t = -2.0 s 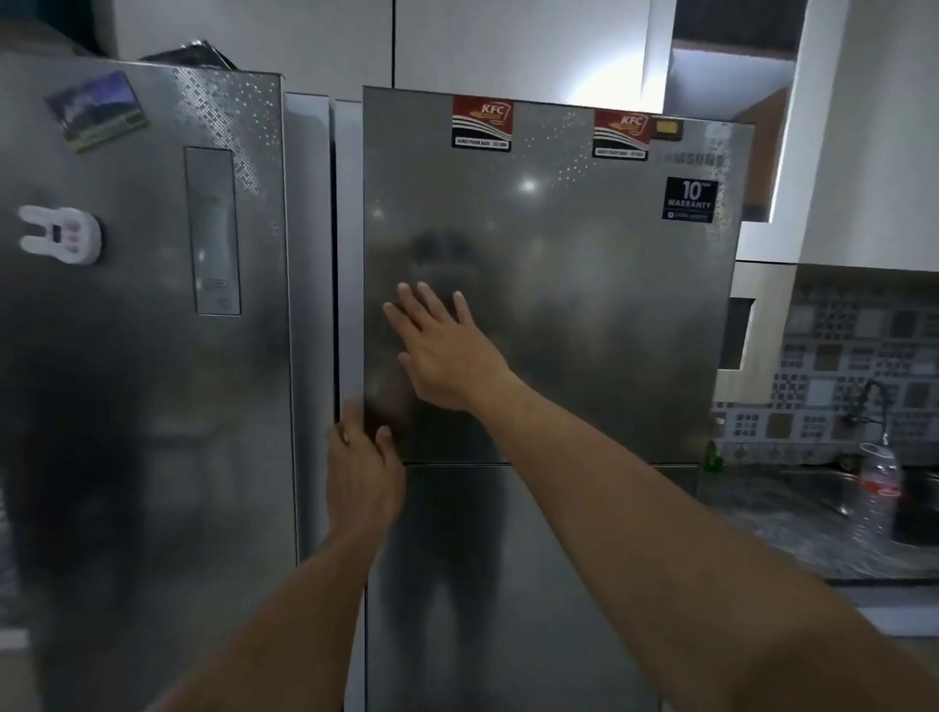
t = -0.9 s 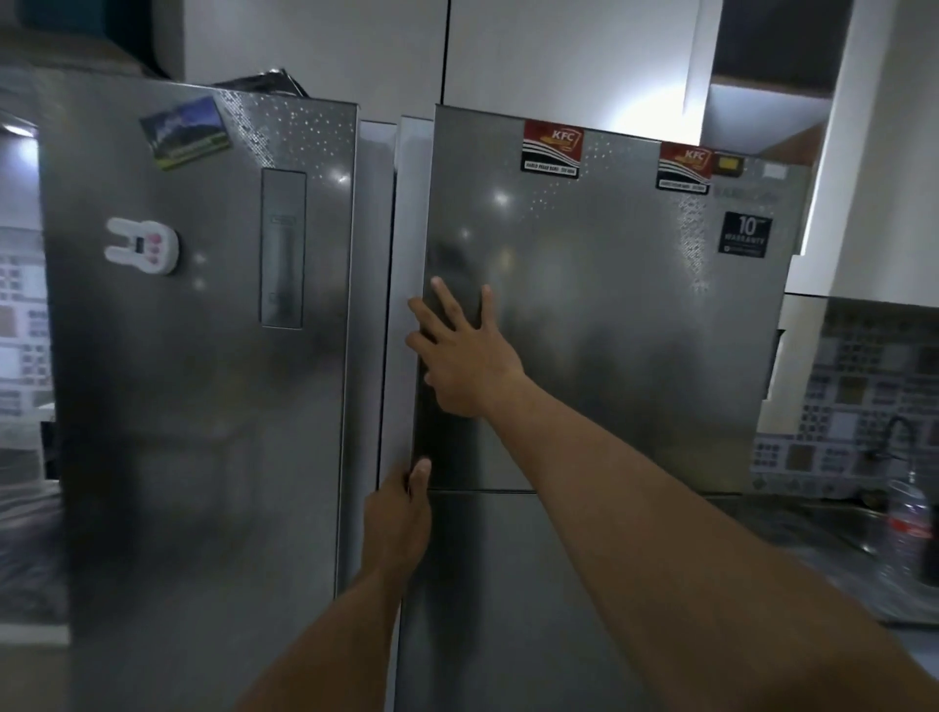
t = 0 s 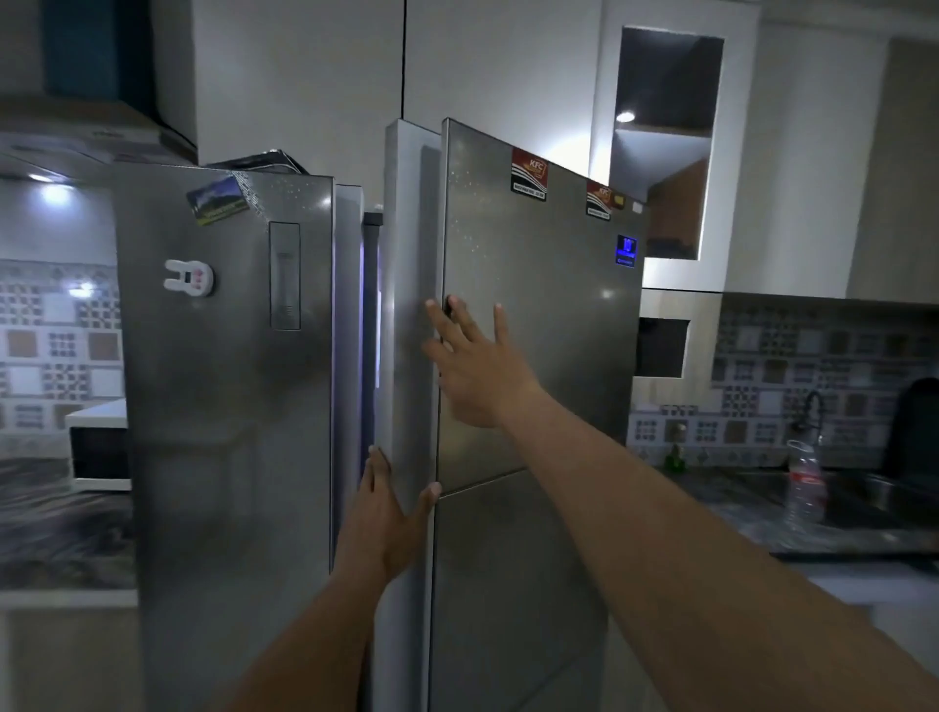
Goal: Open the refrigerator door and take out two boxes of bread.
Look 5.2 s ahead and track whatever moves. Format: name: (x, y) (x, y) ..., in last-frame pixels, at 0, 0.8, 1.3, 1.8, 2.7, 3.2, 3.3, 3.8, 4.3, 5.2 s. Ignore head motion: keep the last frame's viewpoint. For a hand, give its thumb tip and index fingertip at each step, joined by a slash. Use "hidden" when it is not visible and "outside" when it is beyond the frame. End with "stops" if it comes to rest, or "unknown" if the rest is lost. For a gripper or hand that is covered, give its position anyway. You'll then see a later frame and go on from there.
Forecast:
stainless steel refrigerator door with KFC stickers: (514, 433) (587, 508) (652, 514) (700, 528) (712, 511) (704, 499) (702, 497) (688, 495) (693, 500) (743, 460)
left hand: (436, 483)/(371, 444) (509, 471)/(473, 415) (579, 478)/(585, 484) (728, 507)/(733, 487) (759, 489)/(731, 432) (803, 481)/(773, 429) (807, 482)/(778, 430) (815, 491)/(791, 437) (819, 482)/(787, 434) (549, 441)/(529, 399)
right hand: (447, 376)/(427, 338) (586, 374)/(663, 291) (737, 435)/(764, 330) (826, 497)/(830, 498) (915, 490)/outside (905, 488)/outside (902, 490)/outside (899, 500)/(931, 445) (909, 501)/(938, 438) (595, 432)/(616, 387)

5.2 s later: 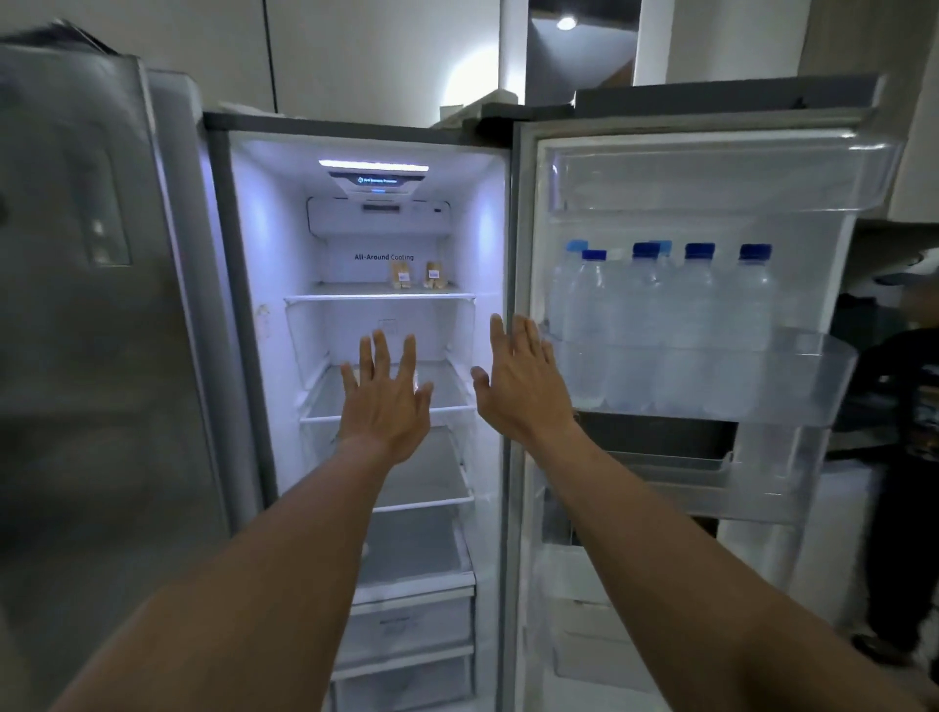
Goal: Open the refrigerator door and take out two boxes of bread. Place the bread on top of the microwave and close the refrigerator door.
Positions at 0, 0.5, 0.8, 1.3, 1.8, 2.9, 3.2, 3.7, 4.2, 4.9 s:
clear plastic box of bread: (363, 384) (363, 384) (363, 384) (363, 384) (363, 379) (357, 360) (350, 348) (321, 349) (202, 379) outside
clear plastic box of bread: (407, 385) (407, 385) (407, 385) (407, 385) (407, 378) (407, 357) (412, 343) (408, 344) (347, 357) outside
left hand: (428, 377)/(407, 332) (368, 377)/(349, 344) (372, 361)/(354, 337) (367, 376)/(347, 362) (383, 392)/(346, 377) (379, 375)/(346, 365) (375, 366)/(333, 352) (348, 376)/(300, 351) (255, 409)/(175, 389) outside
right hand: (476, 363)/(500, 311) (405, 367)/(425, 329) (409, 357)/(428, 331) (400, 376)/(422, 358) (391, 391)/(421, 381) (395, 375)/(426, 360) (398, 363)/(433, 344) (389, 372)/(438, 346) (326, 399)/(387, 353) outside

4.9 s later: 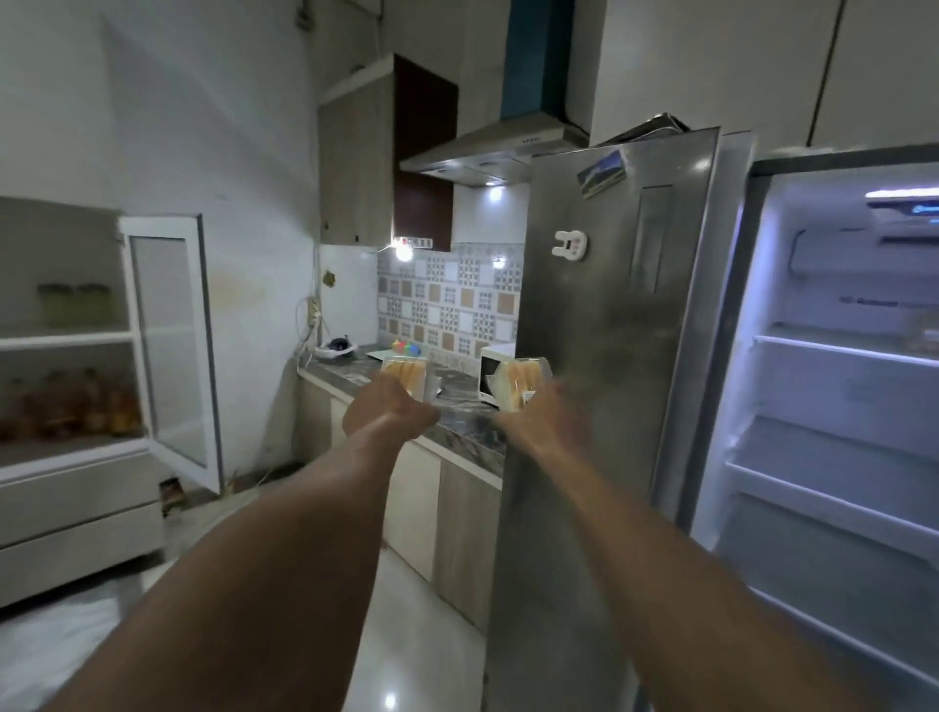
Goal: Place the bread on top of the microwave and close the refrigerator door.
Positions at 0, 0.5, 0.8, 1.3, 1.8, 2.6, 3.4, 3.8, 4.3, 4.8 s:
clear plastic box of bread: (406, 380) (322, 365) (331, 351) (350, 331) (394, 317) (487, 322) (524, 343) stops
clear plastic box of bread: (521, 383) (418, 365) (404, 353) (408, 330) (436, 320) (514, 323) (540, 342) stops
left hand: (440, 416)/(394, 391) (347, 389)/(308, 373) (353, 365)/(311, 352) (368, 345)/(334, 333) (405, 329)/(392, 333) (490, 329)/(478, 324) (522, 348)/(514, 340) (529, 348)/(517, 339) (516, 324)/(514, 318) (507, 311)/(510, 302)
right hand: (483, 416)/(549, 392) (391, 390)/(447, 365) (385, 373)/(431, 354) (396, 346)/(428, 331) (421, 330)/(450, 323) (503, 332)/(528, 328) (529, 349)/(548, 348) (530, 347)/(550, 346) (527, 332)/(543, 331) (516, 323)/(532, 317)

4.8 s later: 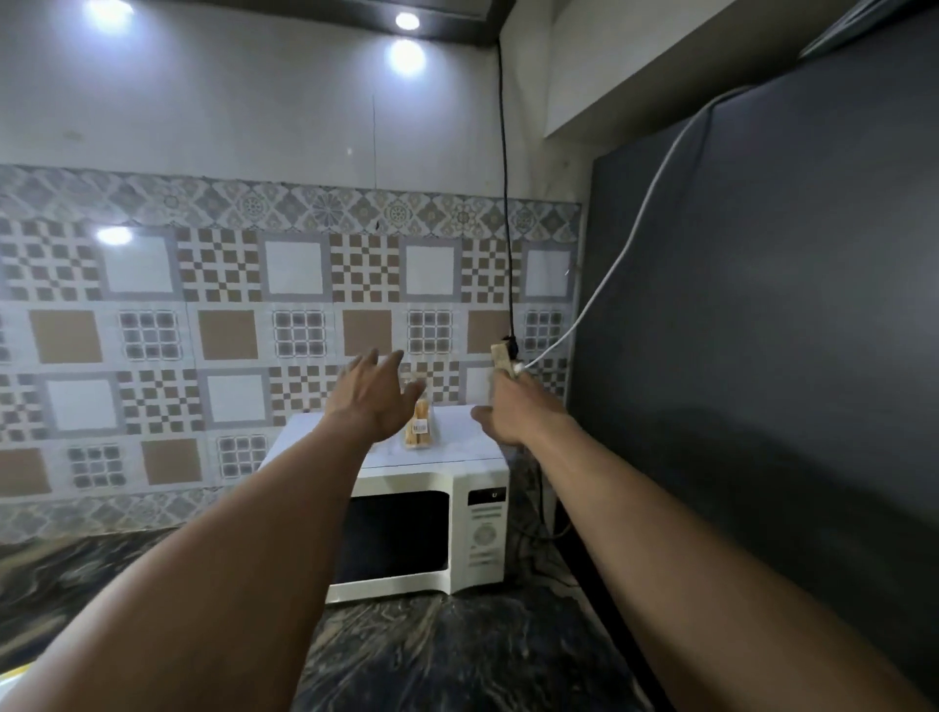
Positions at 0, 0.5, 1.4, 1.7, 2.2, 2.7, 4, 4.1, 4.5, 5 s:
left hand: (423, 378)/(396, 346) (575, 437)/(559, 385) unknown
right hand: (473, 408)/(494, 379) (670, 485)/(720, 424) unknown

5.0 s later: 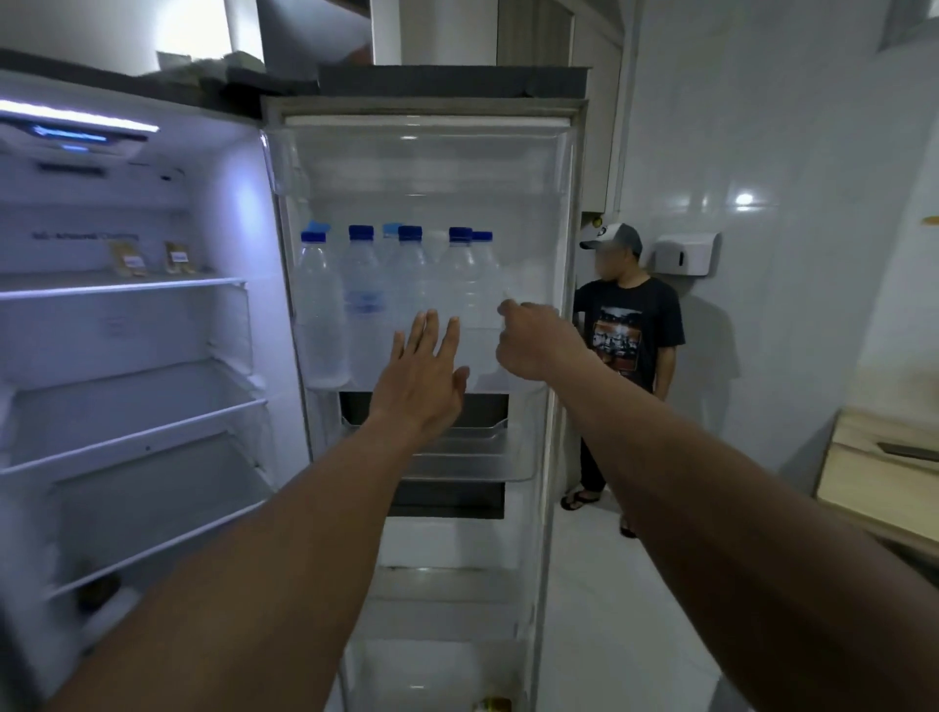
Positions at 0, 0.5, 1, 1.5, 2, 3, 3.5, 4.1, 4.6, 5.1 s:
stainless steel refrigerator door with KFC stickers: (428, 396) (422, 405) (390, 429) (314, 427) (264, 411) (168, 372) (161, 329) (153, 330) (175, 349) (175, 349)
left hand: (465, 363)/(449, 312) (498, 365)/(474, 314) (367, 395)/(325, 348) (360, 369)/(308, 274) (179, 354)/(73, 267) (6, 338)/outside (23, 310)/outside (18, 325)/outside outside outside
right hand: (505, 339)/(505, 312) (533, 280)/(555, 213) (489, 260)/(508, 182) (414, 284)/(411, 184) (252, 312)/(237, 237) (107, 339)/(117, 263) (97, 319)/(107, 246) (98, 324)/(104, 249) outside outside

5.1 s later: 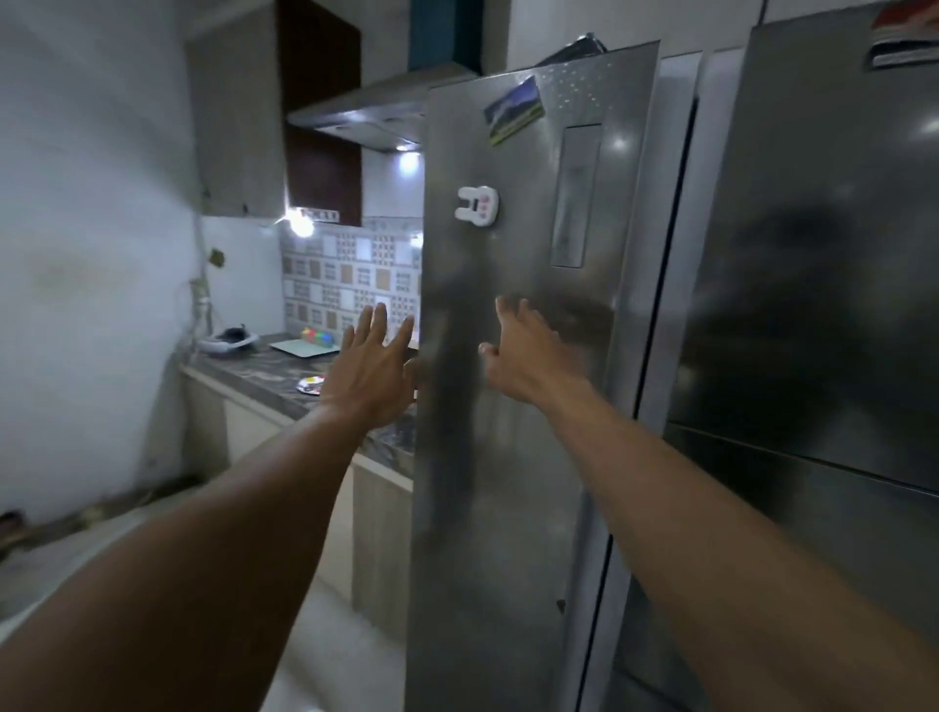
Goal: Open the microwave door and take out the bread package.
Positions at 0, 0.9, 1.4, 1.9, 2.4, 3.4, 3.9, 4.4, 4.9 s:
left hand: (419, 352)/(408, 308) (227, 343)/(210, 301) (267, 308)/(256, 280) (329, 307)/(327, 289) (407, 327)/(412, 316) (449, 364)/(447, 359) (455, 374)/(452, 377) (453, 376)/(454, 378) (443, 376)/(439, 379)
right hand: (486, 343)/(506, 296) (284, 340)/(303, 307) (303, 315)/(317, 289) (358, 315)/(372, 298) (430, 333)/(443, 321) (469, 357)/(476, 349) stops

